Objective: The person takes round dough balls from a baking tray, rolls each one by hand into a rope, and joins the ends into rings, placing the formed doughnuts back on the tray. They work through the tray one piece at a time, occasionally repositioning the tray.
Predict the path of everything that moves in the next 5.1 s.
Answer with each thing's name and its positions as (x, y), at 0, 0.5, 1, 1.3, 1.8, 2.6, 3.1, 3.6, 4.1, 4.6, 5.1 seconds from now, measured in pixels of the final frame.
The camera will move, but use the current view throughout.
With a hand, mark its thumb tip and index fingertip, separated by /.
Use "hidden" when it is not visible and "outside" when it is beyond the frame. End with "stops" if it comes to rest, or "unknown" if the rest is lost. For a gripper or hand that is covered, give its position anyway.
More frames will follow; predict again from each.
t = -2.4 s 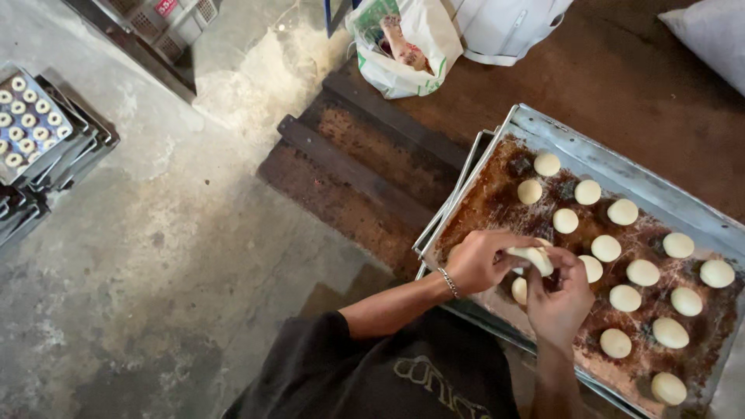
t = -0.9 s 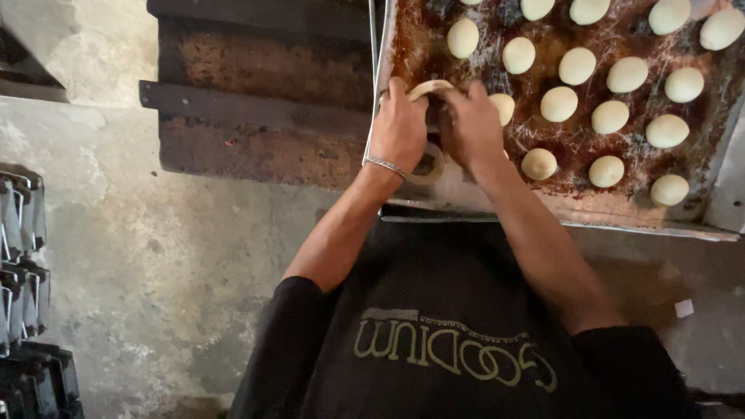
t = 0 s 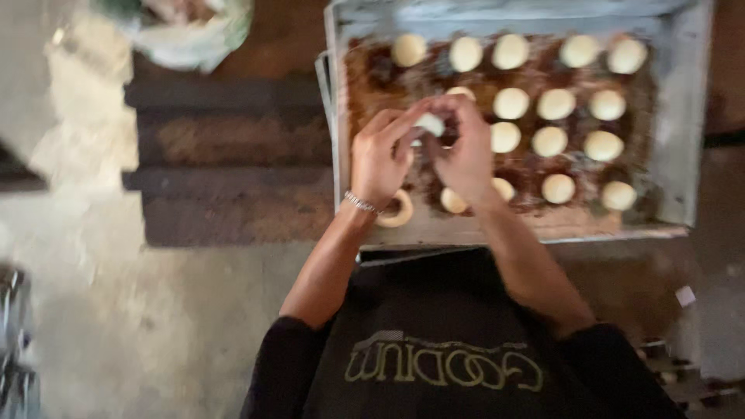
dough piece: (430, 123) (437, 144) (439, 119) (413, 97) (394, 110) (387, 105) stops
dough piece: (409, 50) (409, 50) (409, 50) (409, 50) (409, 50) (426, 106) (415, 104) (399, 36) (386, 45) (381, 52) (381, 52)
dough piece: (466, 54) (466, 54) (466, 54) (466, 54) (466, 54) (466, 54) (466, 54) (465, 52) (464, 51) (470, 99) (492, 164)
left hand: (413, 130)/(423, 101) (412, 139)/(421, 115) (393, 122)/(402, 83) (383, 116)/(395, 68) (381, 117)/(381, 104) (430, 122)/(426, 93) (390, 86)/(387, 45) (384, 49)/(376, 4) (394, 72)/(386, 58) (461, 103)/(475, 70) (479, 170)/(488, 140)
right hand: (421, 133)/(434, 106) (464, 171)/(466, 120) (497, 112)/(486, 85) (440, 101)/(445, 77) (406, 99)/(403, 85) (427, 112)/(442, 73) (454, 126)/(439, 92) (417, 44)/(417, 22) (455, 54)/(465, 35) (464, 106)/(484, 78) (479, 134)/(496, 96)

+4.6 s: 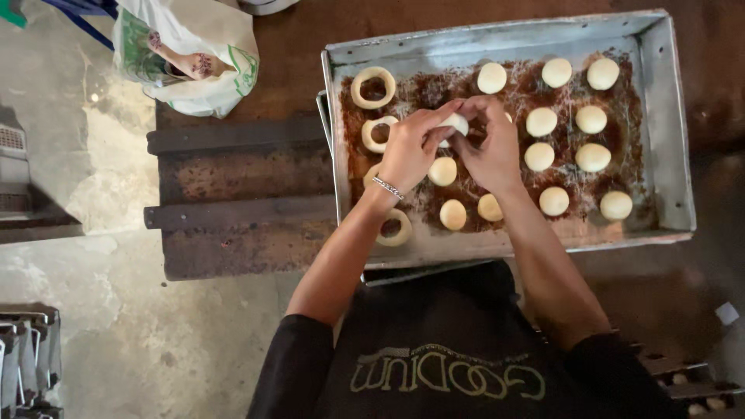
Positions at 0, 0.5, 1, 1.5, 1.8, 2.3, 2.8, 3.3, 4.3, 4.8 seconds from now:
dough piece: (453, 125) (475, 176) (475, 139) (440, 83) (435, 83) stops
dough piece: (446, 127) (446, 127) (446, 127) (446, 127) (446, 127) (451, 137) (456, 153) (440, 144) stops
dough piece: (442, 171) (442, 171) (442, 171) (442, 171) (442, 171) (442, 171) (442, 171) (442, 171) (436, 183) (466, 187)
left hand: (448, 130)/(457, 99) (468, 189)/(472, 160) (433, 136)/(435, 97) (421, 90)/(423, 55) (425, 94)/(430, 79) (445, 143)/(449, 119) (449, 160)/(442, 117) (416, 131)/(425, 104) (426, 185)/(428, 168) (465, 203)/(460, 168)
right hand: (452, 132)/(466, 105) (467, 156)/(478, 121) (507, 148)/(506, 120) (461, 94)/(464, 77) (451, 95)/(446, 74) (452, 145)/(459, 118) (469, 165)/(472, 130) (505, 145)/(493, 123) (438, 194)/(447, 176) (452, 187)/(467, 152)

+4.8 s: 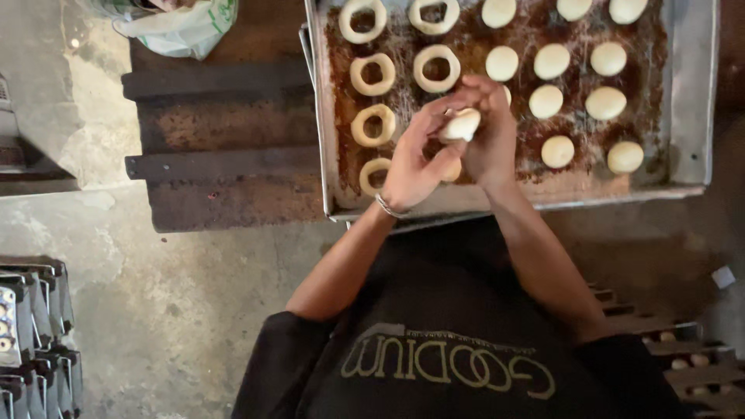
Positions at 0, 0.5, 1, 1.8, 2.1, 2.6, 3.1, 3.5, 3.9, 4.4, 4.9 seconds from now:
dough piece: (461, 125) (464, 145) (442, 118) (439, 129) stops
dough piece: (451, 170) (451, 170) (451, 170) (441, 172) (460, 155) (434, 164) (455, 164) (442, 179) (444, 179) (448, 180) (452, 180)
dough piece: (489, 157) (489, 157) (489, 157) (489, 157) (489, 157) (489, 157) (489, 157) (486, 168) (483, 176) (491, 178) (506, 174)
left hand: (459, 142)/(455, 102) (423, 124)/(433, 89) (426, 123)/(426, 88) (434, 181)/(437, 152) (455, 168)/(459, 143) (421, 156)/(421, 130) (428, 173)/(433, 138) (432, 188)/(434, 175) (467, 177)/(475, 157) (480, 192)/(487, 153) (457, 153)/(478, 120)
right hand: (447, 127)/(465, 86) (502, 172)/(499, 117) (470, 131)/(472, 115) (443, 188)/(450, 164) (463, 158)/(482, 125) (479, 194)/(476, 151) (486, 169)/(493, 158) (473, 179)/(472, 166) (485, 187)/(494, 166) (490, 179)/(506, 145) (565, 225)/(560, 168)

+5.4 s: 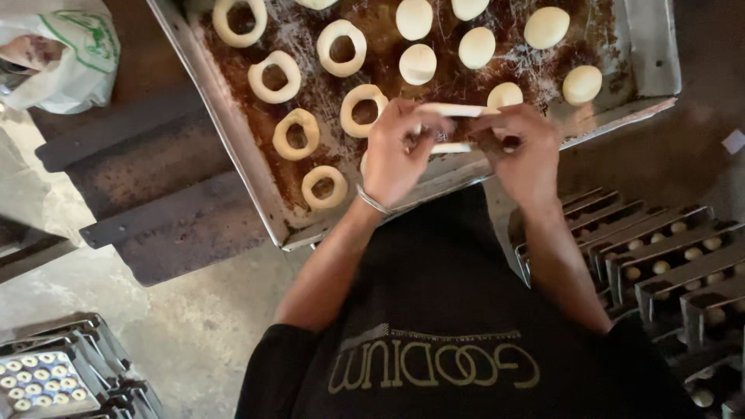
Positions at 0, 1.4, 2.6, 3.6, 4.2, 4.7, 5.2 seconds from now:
dough piece: (504, 98) (486, 134) (505, 117) stops
dough piece: (582, 84) (582, 84) (547, 98) (526, 113) (594, 84) (595, 79) (596, 72)
dough piece: (546, 27) (546, 27) (546, 27) (546, 27) (546, 27) (539, 33) (488, 87)
left hand: (437, 135)/(441, 113) (438, 118)/(438, 80) (503, 117)/(513, 86) (451, 103)/(479, 56) (560, 106)/(576, 91) (514, 86)/(518, 64) (492, 104)/(496, 68)
right hand: (482, 138)/(475, 122) (518, 170)/(544, 127) (541, 112)/(565, 82) (578, 141)/(595, 87) (603, 107)/(602, 89) (531, 44)/(557, 31) (488, 88)/(512, 47)

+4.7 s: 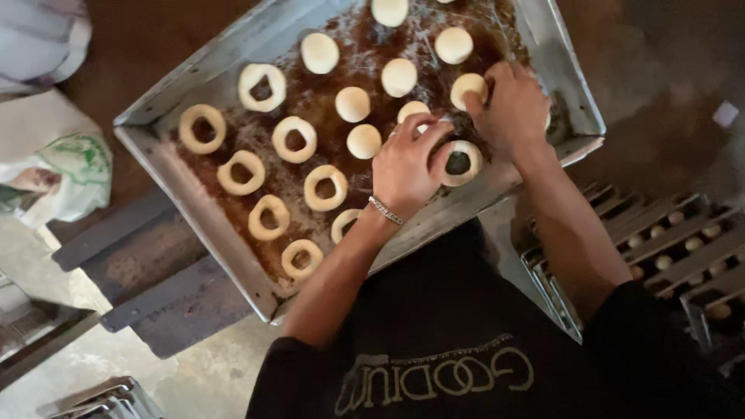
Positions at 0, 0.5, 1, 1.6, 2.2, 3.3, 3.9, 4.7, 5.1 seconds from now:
dough piece: (468, 91) (417, 166) (440, 154) (497, 81) (488, 78) stops
dough piece: (413, 114) (413, 114) (413, 114) (413, 114) (406, 125) (396, 154) (423, 118) stops
dough piece: (364, 141) (364, 141) (364, 141) (364, 141) (364, 141) (364, 141) (364, 141) (371, 180) (364, 192)
left hand: (451, 146)/(449, 127) (431, 169)/(425, 142) (408, 124)/(403, 98) (474, 93)/(480, 72) (391, 144)/(387, 126) (381, 131)/(375, 95) (425, 140)/(417, 122) (386, 193)/(372, 168) (344, 167)/(325, 147)
right hand: (468, 95)/(489, 80) (427, 151)/(438, 118) (497, 174)/(481, 122) (517, 97)/(514, 76) (409, 126)/(424, 105) (461, 158)/(446, 117) (450, 125)/(444, 109) (381, 171)/(385, 132) (419, 211)/(401, 167)

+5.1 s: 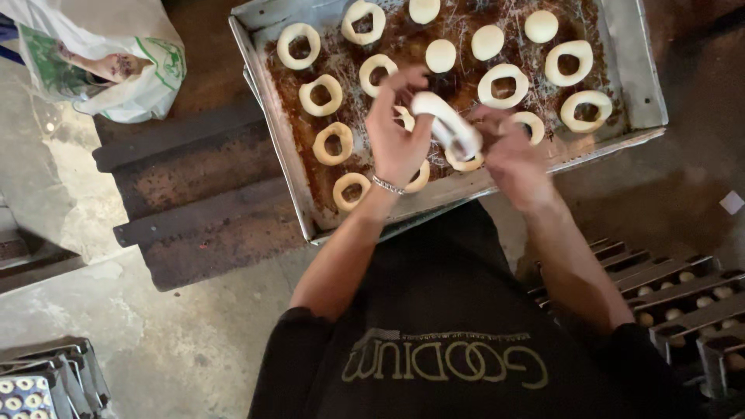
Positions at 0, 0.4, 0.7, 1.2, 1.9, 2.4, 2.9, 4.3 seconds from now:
dough piece: (447, 123) (480, 110) (455, 102) (446, 101) stops
dough piece: (440, 55) (440, 55) (440, 55) (439, 62) (445, 101) (443, 93) (436, 57) (441, 45)
dough piece: (424, 8) (424, 8) (424, 8) (424, 8) (424, 8) (424, 8) (424, 8) (436, 75)
left hand: (425, 107)/(421, 75) (433, 123)/(448, 75) (437, 116)/(449, 101) (427, 93)/(425, 74) (437, 107)/(433, 65) (412, 88)/(422, 56) (423, 74)/(430, 56) (422, 62)/(432, 33)
right hand: (486, 162)/(477, 119) (510, 113)/(521, 81) (467, 117)/(464, 99) (439, 70)/(451, 52) (472, 123)/(472, 81) (503, 98)/(505, 44) (455, 71)/(443, 47) (494, 80)/(478, 43)

